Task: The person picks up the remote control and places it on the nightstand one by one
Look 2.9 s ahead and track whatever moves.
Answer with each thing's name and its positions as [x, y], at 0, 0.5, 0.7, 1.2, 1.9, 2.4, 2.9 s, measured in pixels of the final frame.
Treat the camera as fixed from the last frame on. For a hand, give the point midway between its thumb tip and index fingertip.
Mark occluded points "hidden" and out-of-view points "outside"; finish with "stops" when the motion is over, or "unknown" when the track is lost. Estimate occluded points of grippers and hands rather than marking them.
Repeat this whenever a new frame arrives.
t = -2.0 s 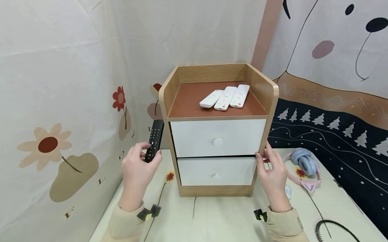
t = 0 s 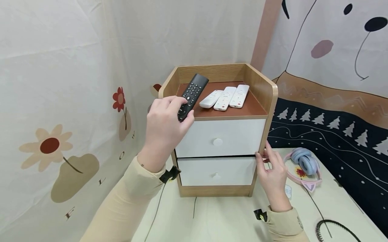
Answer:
black remote control: [192, 97] [195, 98] [196, 98] [198, 99] [203, 98] stops
left hand: [182, 107] [187, 107] [189, 106] [192, 105] [196, 103] [199, 102] [200, 102]

